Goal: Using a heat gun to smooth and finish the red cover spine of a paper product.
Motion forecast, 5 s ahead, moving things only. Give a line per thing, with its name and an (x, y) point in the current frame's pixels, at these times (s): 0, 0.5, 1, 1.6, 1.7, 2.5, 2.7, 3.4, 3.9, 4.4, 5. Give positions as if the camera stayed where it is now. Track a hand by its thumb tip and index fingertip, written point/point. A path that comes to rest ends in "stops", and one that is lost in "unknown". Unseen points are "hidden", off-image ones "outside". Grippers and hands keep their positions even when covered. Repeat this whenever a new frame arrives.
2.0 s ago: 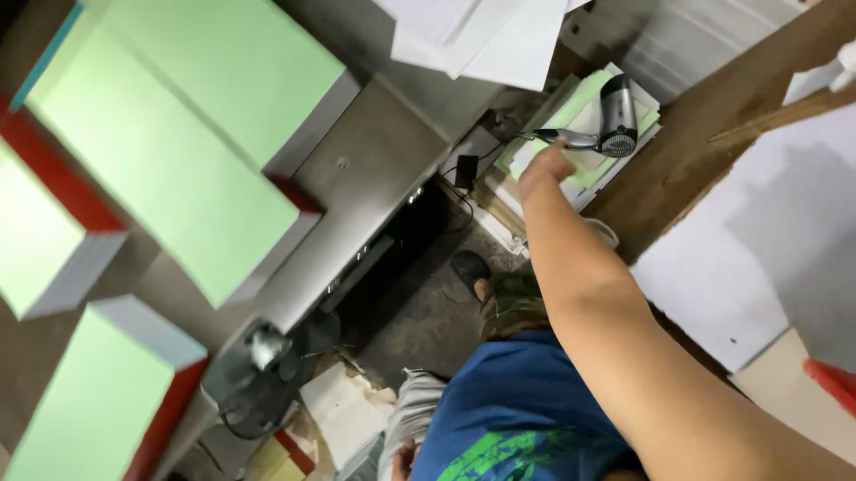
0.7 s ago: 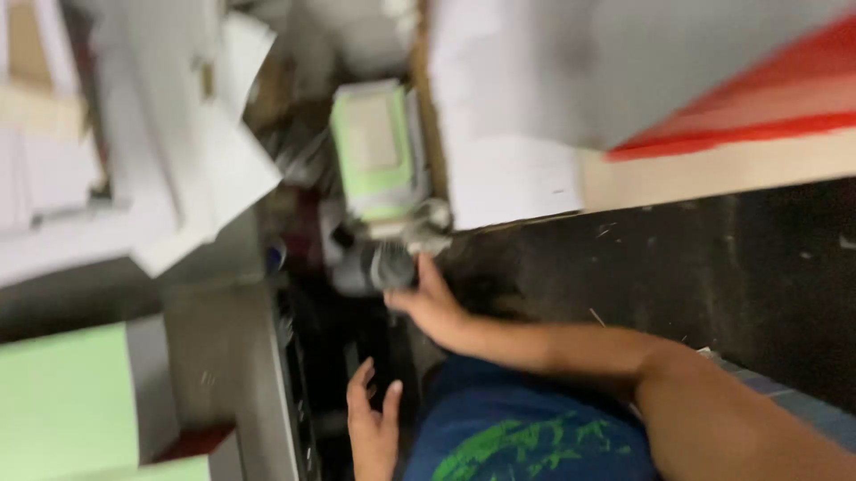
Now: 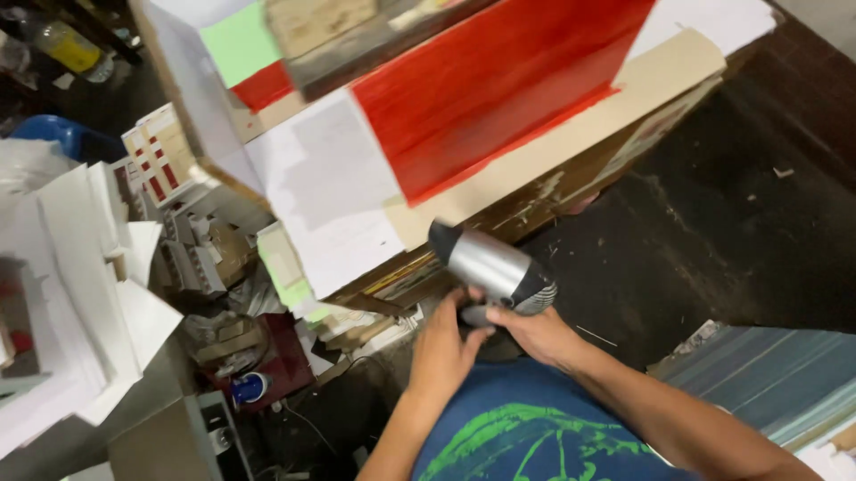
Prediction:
silver and black hair dryer: (491, 269) (618, 151) (634, 134) (652, 121) (653, 121) (581, 168) (550, 187) (477, 244) (462, 244) (463, 214) (506, 181)
left hand: (488, 336)/(470, 296) (600, 216)/(581, 185) (609, 224)/(577, 178) (441, 414)/(428, 401) (428, 436)/(419, 429) (429, 456)/(419, 451) (428, 466)/(416, 465) (433, 478)/(420, 476) (425, 475)/(417, 473) (428, 463)/(419, 467) (396, 349)/(388, 331)
right hand: (490, 321)/(481, 293) (593, 195)/(589, 169) (608, 169)/(603, 157) (619, 154)/(629, 139) (619, 153)/(629, 138) (560, 205)/(567, 187) (533, 223)/(539, 210) (475, 281)/(475, 258) (460, 280)/(460, 259) (458, 264)/(459, 238) (492, 238)/(489, 210)

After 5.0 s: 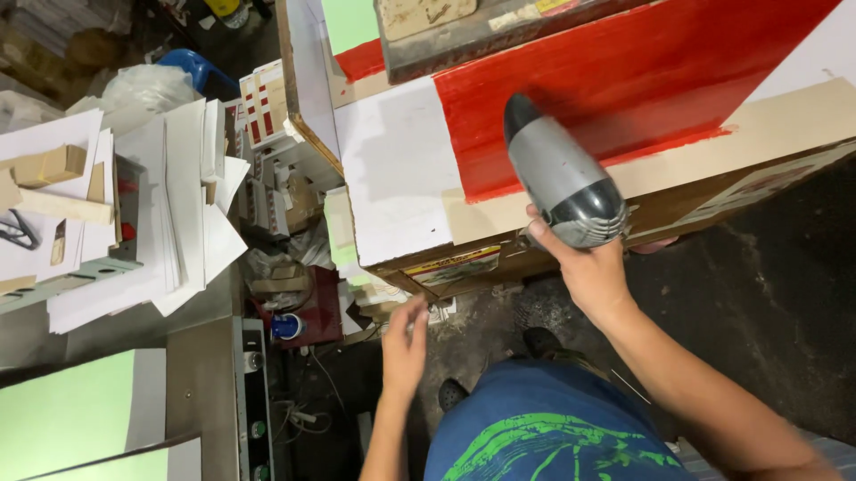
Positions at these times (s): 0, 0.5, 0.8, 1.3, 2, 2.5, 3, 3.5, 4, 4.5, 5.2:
silver and black hair dryer: (562, 174) (541, 206) (541, 185) (627, 162) (820, 97) outside (845, 103) (704, 144) (566, 180) (526, 206) (698, 158)
left hand: (424, 314)/(421, 297) (458, 165)/(437, 140) (457, 138)/(449, 115) (403, 215)/(392, 199) (402, 239)/(390, 228) (400, 239)/(389, 228) (398, 238)/(387, 225) stops
right hand: (534, 227)/(540, 200) (527, 249)/(536, 229) (528, 237)/(543, 203) (598, 210)/(619, 185) (747, 140)/(773, 125) (795, 106)/(817, 99) (778, 133)/(799, 125) (661, 185)/(684, 164) (545, 225)/(563, 205) (516, 249)/(533, 221) (655, 195)/(675, 182)

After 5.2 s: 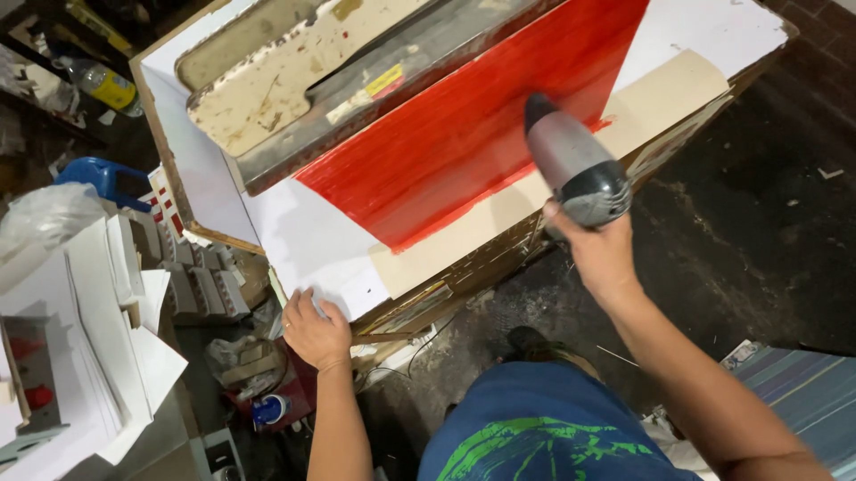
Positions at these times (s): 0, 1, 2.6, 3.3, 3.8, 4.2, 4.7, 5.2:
silver and black hair dryer: (575, 163) (638, 136) hidden (607, 162) (669, 130) (664, 144) (613, 161) (517, 230)
left hand: (322, 301)/(308, 290) (319, 298)/(305, 288) (356, 297)/(348, 286) (345, 281)/(334, 267) (344, 282)/(334, 268) (343, 281)/(332, 266) (343, 274)/(329, 260) (338, 278)/(323, 266)
right hand: (547, 209)/(563, 189) (603, 173)/(628, 154) unknown

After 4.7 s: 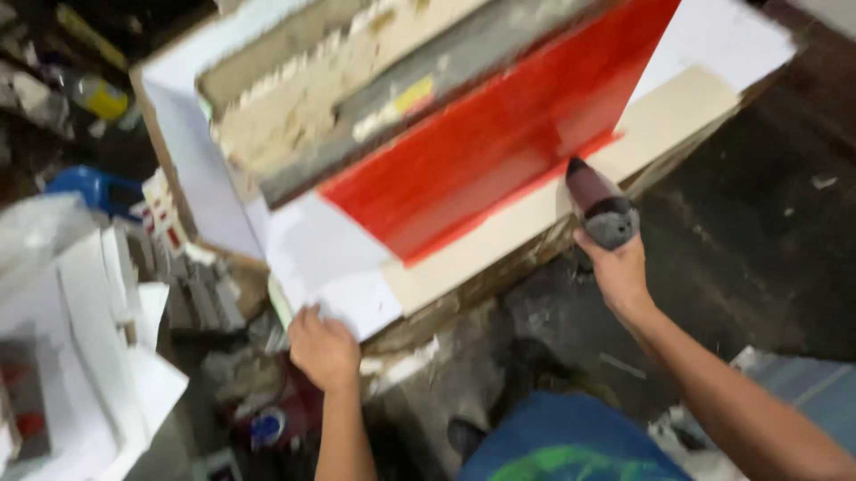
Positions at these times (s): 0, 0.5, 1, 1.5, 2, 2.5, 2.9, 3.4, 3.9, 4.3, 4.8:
silver and black hair dryer: (599, 204) (506, 275) (441, 318) (521, 290) (589, 224) (636, 195) (661, 175) (714, 110) (738, 94) (688, 114) (558, 194)
left hand: (329, 320)/(315, 305) (323, 324)/(308, 312) (331, 331)/(313, 324) (347, 328)/(328, 319) (347, 324)/(330, 314) (338, 335)/(326, 325) (340, 332)/(326, 322) (341, 327)/(325, 318) (337, 329)/(322, 320) stops
right hand: (580, 231)/(599, 212) (493, 303)/(511, 279) (443, 353)/(458, 317) (518, 320)/(533, 285) (578, 255)/(597, 227) (620, 223)/(639, 206) (636, 209)/(654, 193) (671, 154)/(682, 147) (684, 140)/(698, 128) (642, 168)/(653, 155) (540, 250)/(548, 226)

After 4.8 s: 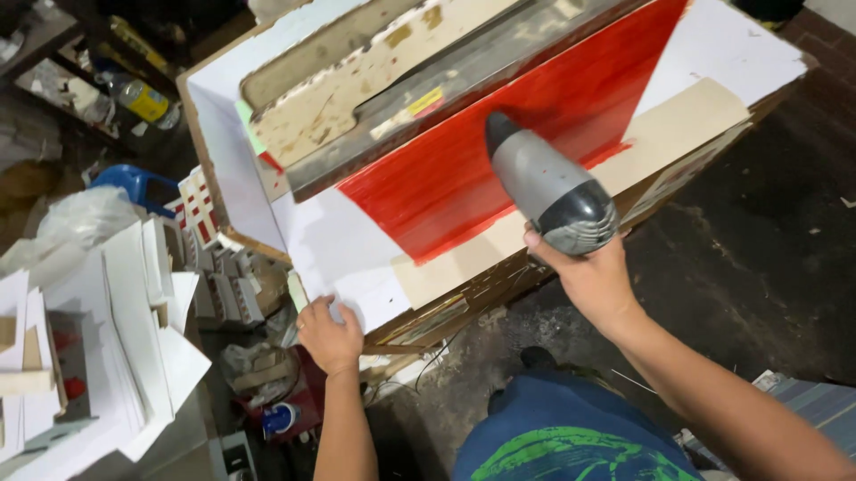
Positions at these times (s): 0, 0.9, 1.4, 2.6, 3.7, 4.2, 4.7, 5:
silver and black hair dryer: (551, 186) (426, 266) (517, 220) (682, 137) (446, 270) (472, 271) (578, 206) (645, 167)
right hand: (531, 237)/(540, 216) (427, 314)/(439, 261) (502, 271)/(521, 238) (638, 172)/(655, 159) (448, 313)/(465, 267) (469, 313)/(484, 266) (553, 249)/(575, 227) (607, 207)/(625, 189)

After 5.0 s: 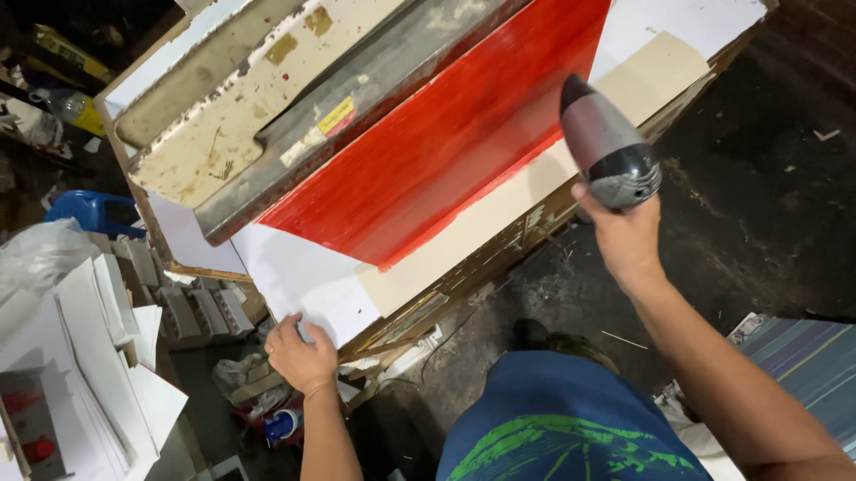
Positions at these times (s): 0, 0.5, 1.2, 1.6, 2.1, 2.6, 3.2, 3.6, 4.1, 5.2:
silver and black hair dryer: (607, 144) (620, 140) (479, 261) (426, 296) (466, 265) (567, 185) (622, 149) (609, 158) (564, 190) (451, 267)
left hand: (309, 324)/(297, 316) (309, 325)/(296, 317) (308, 323)/(296, 314) (307, 324)/(296, 314) (309, 322)/(298, 312) (309, 320)/(298, 313) (306, 321)/(296, 313) (304, 322)/(294, 314) (313, 314)/(303, 304) (664, 477)/(647, 385)
right hand: (572, 192)/(590, 170) (587, 177)/(608, 157) (475, 303)/(492, 269) (433, 335)/(439, 286) (464, 306)/(476, 260) (542, 229)/(568, 202) (592, 181)/(618, 161) (583, 188)/(607, 167) (551, 224)/(582, 197) (454, 301)/(469, 260)

